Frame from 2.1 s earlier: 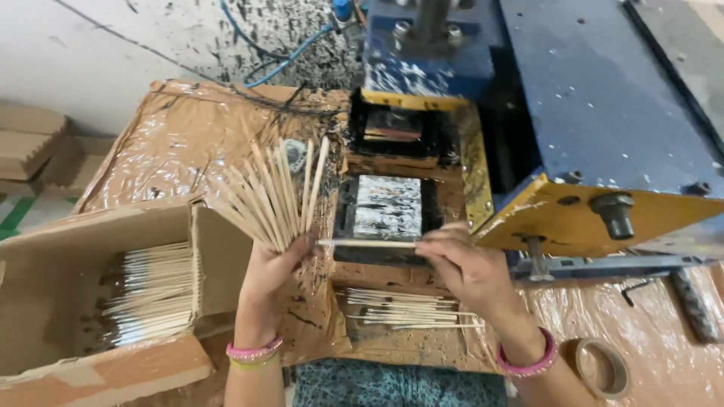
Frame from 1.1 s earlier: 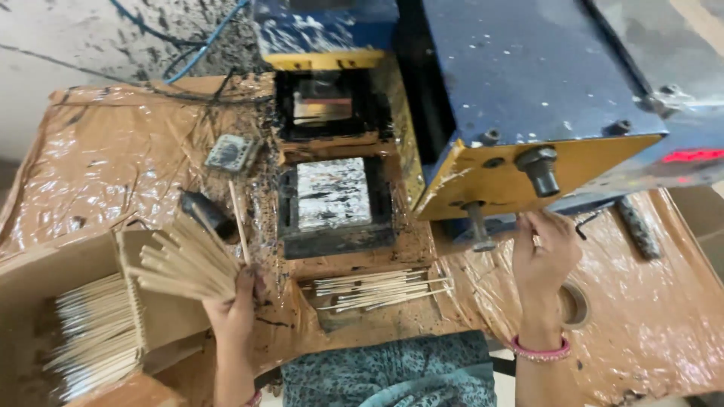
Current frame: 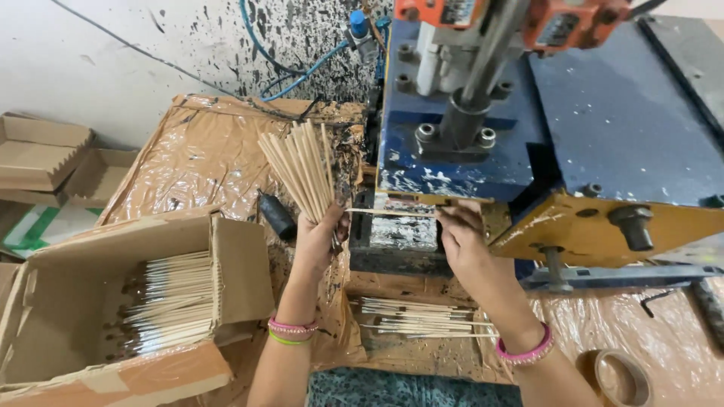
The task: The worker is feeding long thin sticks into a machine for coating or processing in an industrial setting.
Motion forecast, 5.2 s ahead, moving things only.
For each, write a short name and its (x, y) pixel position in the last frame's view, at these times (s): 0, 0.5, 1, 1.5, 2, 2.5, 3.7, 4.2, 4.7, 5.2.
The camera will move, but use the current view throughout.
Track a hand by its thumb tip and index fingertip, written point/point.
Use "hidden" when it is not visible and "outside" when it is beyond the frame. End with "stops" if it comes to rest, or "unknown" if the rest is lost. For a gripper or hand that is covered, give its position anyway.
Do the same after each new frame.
bunch of thin wooden sticks: (303, 175) (283, 278) (289, 179) (311, 168) (275, 292) (292, 213) (286, 287) (282, 165) (293, 167) (273, 298)
thin wooden stick: hidden (342, 261) (377, 229) (390, 211) hidden hidden hidden hidden hidden hidden
thin wooden stick: hidden hidden hidden hidden (312, 264) (382, 254) hidden hidden hidden hidden
thin wooden stick: hidden hidden hidden hidden hidden hidden (353, 269) (374, 213) (385, 208) hidden
left hand: (340, 207)/(344, 201) (325, 295)/(329, 289) (324, 218)/(329, 215) (342, 203)/(346, 201) (309, 308)/(313, 298) (326, 245)/(331, 235) (332, 294)/(335, 294) (324, 202)/(326, 210) (330, 195)/(336, 195) (311, 299)/(313, 293)
right hand: (442, 226)/(440, 212) (581, 283)/(592, 278) (441, 248)/(429, 233) (438, 229)/(436, 215) (581, 277)/(588, 273) (441, 265)/(432, 258) (553, 290)/(565, 284) (437, 233)/(421, 217) (435, 220)/(433, 210) (562, 281)/(572, 272)

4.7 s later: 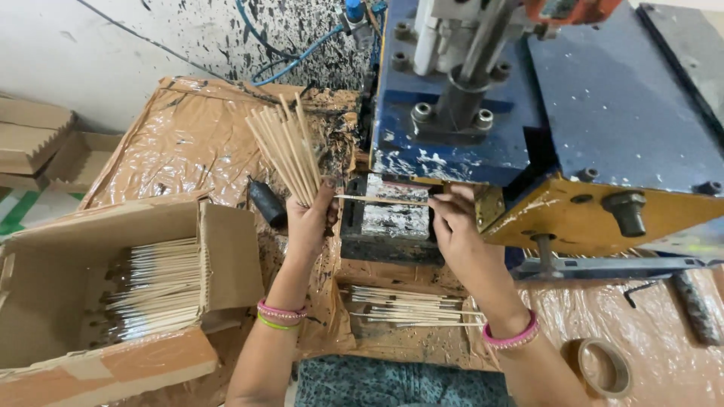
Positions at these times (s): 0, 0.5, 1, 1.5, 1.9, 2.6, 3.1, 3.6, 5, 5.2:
bunch of thin wooden sticks: (290, 156) (266, 289) (282, 169) (301, 154) (252, 255) (285, 151) (296, 158) (299, 289) (282, 279) (263, 307)
thin wooden stick: hidden (300, 250) (371, 213) (384, 199) hidden hidden hidden hidden hidden hidden
thin wooden stick: hidden hidden (320, 146) (326, 132) (306, 219) (366, 199) (382, 199) hidden hidden hidden
left hand: (327, 185)/(333, 185) (305, 291)/(307, 285) (321, 206)/(324, 202) (333, 188)/(338, 192) (301, 264)/(306, 258) (319, 187)/(324, 193) (331, 190)/(337, 189) (342, 280)/(346, 275) (305, 277)/(304, 268) (314, 292)/(316, 288)
right hand: (434, 213)/(433, 202) (558, 276)/(569, 267) (426, 231)/(412, 217) (433, 216)/(430, 201) (569, 262)/(572, 257) (424, 220)/(411, 206) (432, 214)/(427, 202) (544, 270)/(552, 257) (559, 264)/(563, 261) (541, 276)/(556, 261)

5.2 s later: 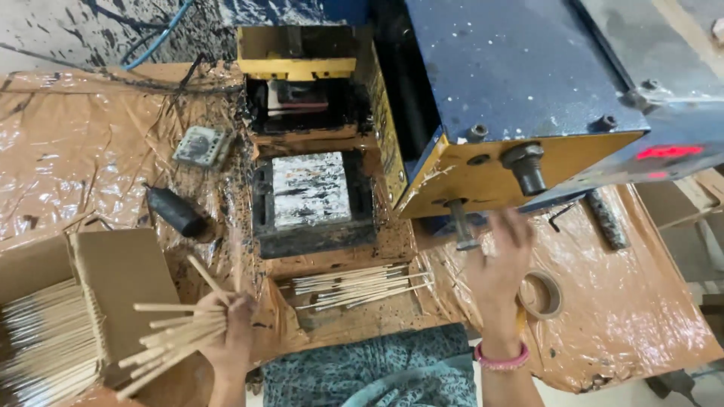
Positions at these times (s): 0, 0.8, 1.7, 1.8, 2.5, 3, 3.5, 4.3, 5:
bunch of thin wooden sticks: (181, 333) (164, 143) (335, 273) (242, 218) (180, 145) (179, 271) (157, 184) (211, 243) (160, 192)
thin wooden stick: (238, 260) (279, 179) hidden hidden hidden hidden hidden hidden hidden
thin wooden stick: hidden (198, 122) (372, 267) (324, 242) (287, 177) hidden hidden hidden hidden
thin wooden stick: hidden hidden hidden hidden hidden (229, 228) (276, 202) (337, 181) hidden
left hand: (240, 299)/(242, 293) (226, 169)/(236, 165) (329, 284)/(331, 272) (266, 251)/(272, 254) (230, 176)/(234, 193) (237, 270)/(239, 264) (219, 207)/(227, 215) (231, 257)/(231, 244) (215, 214)/(225, 208)
right hand: (465, 228)/(475, 210) (343, 191)/(337, 172) (396, 251)/(392, 232) (375, 236)/(368, 227) (335, 183)/(329, 169) (493, 200)/(501, 187) (342, 205)/(326, 196) (420, 203)/(417, 203) (334, 223)/(320, 212)

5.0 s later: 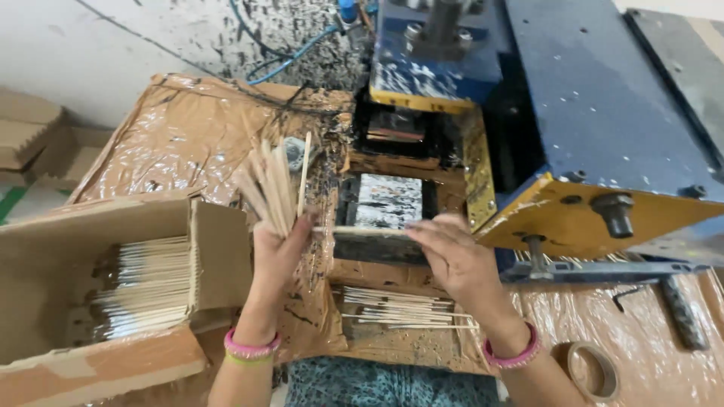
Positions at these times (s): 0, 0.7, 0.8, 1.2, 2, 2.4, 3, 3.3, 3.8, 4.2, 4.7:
bunch of thin wooden sticks: (274, 190) (282, 162) (274, 195) (377, 290) (293, 153) (259, 277) (306, 247) (283, 155) (278, 182) (306, 281) (281, 154)
thin wooden stick: (362, 231) (373, 202) (387, 221) hidden hidden hidden hidden hidden hidden hidden hidden
thin wooden stick: (304, 175) (310, 142) (297, 178) (414, 276) (374, 200) (441, 209) hidden hidden hidden hidden hidden
thin wooden stick: hidden hidden hidden hidden hidden hidden (388, 266) (370, 198) (376, 200) hidden hidden
thin wooden stick: hidden hidden hidden hidden hidden hidden hidden hidden hidden (355, 275) (358, 201)
left hand: (310, 218)/(318, 215) (318, 191)/(329, 185) (308, 214)/(314, 200) (361, 294)/(367, 280) (328, 187)/(326, 202) (294, 281)/(296, 266) (330, 269)/(334, 271) (323, 190)/(325, 199) (315, 210)/(317, 198) (336, 289)/(342, 287) (312, 195)/(313, 212)
right hand: (417, 248)/(407, 234) (427, 219)/(424, 210) (461, 244)/(458, 234) (483, 292)/(485, 268) (428, 220)/(427, 205) (520, 263)/(518, 254) (437, 269)/(433, 260) (420, 219)/(407, 202) (438, 226)/(435, 215) (520, 281)/(532, 259) (415, 225)/(403, 211)

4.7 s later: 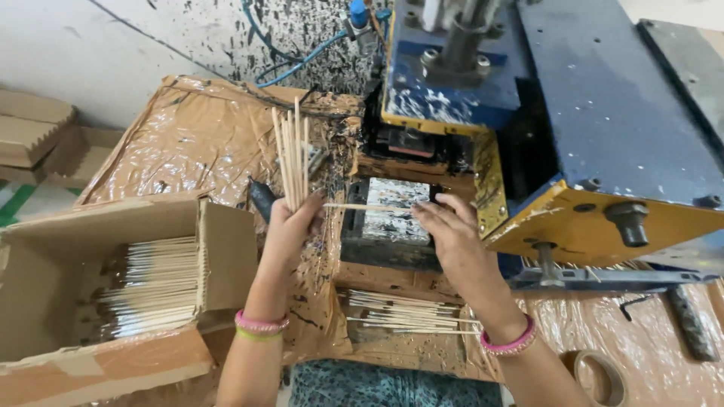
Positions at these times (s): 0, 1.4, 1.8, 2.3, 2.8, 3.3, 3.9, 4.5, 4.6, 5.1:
bunch of thin wooden sticks: (293, 158) (339, 231) (301, 154) (289, 204) (395, 297) (310, 155) (289, 259) (320, 214) (291, 167) (316, 154)
thin wooden stick: hidden (396, 266) (385, 204) (401, 225) hidden hidden hidden hidden hidden hidden
thin wooden stick: hidden hidden hidden hidden (448, 292) (382, 201) (455, 209) hidden hidden hidden
thin wooden stick: hidden hidden hidden hidden hidden hidden hidden (380, 252) (370, 211) (388, 199)
left hand: (322, 199)/(324, 217) (341, 258)/(344, 271) (338, 192)/(335, 206) (319, 223)/(323, 213) (368, 300)/(378, 290) (330, 190)/(334, 204) (303, 279)/(304, 260) (328, 244)/(333, 254) (322, 205)/(324, 222) (336, 192)/(340, 207)
right hand: (427, 233)/(415, 219) (450, 271)/(444, 261) (437, 233)/(433, 214) (478, 256)/(472, 249) (471, 295)/(466, 277) (437, 222)/(428, 201) (541, 273)/(541, 265) (432, 262)/(425, 252) (428, 232)/(414, 218) (437, 219)/(434, 203)

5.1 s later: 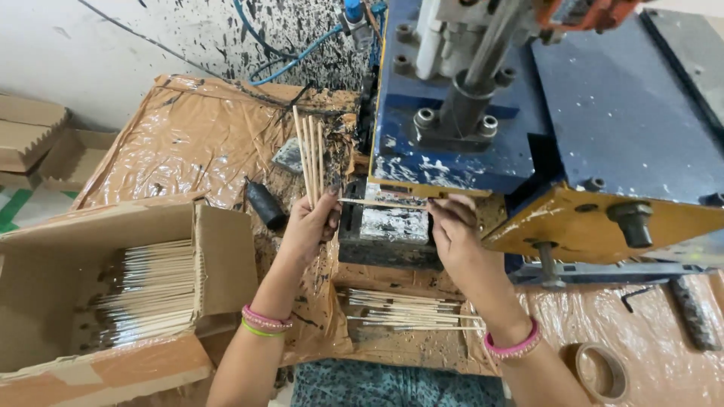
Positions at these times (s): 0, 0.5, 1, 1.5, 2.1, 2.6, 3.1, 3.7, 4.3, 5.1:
bunch of thin wooden sticks: (310, 158) (282, 304) (269, 188) (302, 161) (291, 303) (302, 163) (299, 165) (317, 300) (301, 151) (274, 259)
thin wooden stick: hidden (300, 278) (361, 228) (382, 207) hidden hidden hidden hidden hidden hidden
thin wooden stick: hidden hidden hidden hidden (315, 275) (370, 210) (384, 208) hidden hidden hidden
thin wooden stick: hidden hidden hidden hidden hidden hidden hidden (348, 281) (377, 202) hidden
left hand: (332, 196)/(336, 212) (305, 308)/(308, 298) (311, 223)/(316, 237) (334, 195)/(330, 212) (310, 303)/(313, 289) (321, 205)/(327, 220) (330, 202)/(333, 215) (333, 314)/(338, 305) (328, 190)/(327, 207) (288, 284)/(293, 271)
right hand: (434, 223)/(431, 207) (567, 285)/(582, 277) (421, 246)/(410, 234) (432, 225)/(431, 210) (541, 295)/(554, 279) (427, 237)/(416, 222) (439, 223)/(439, 212) (508, 301)/(517, 285) (428, 225)/(415, 207) (569, 275)/(575, 274)

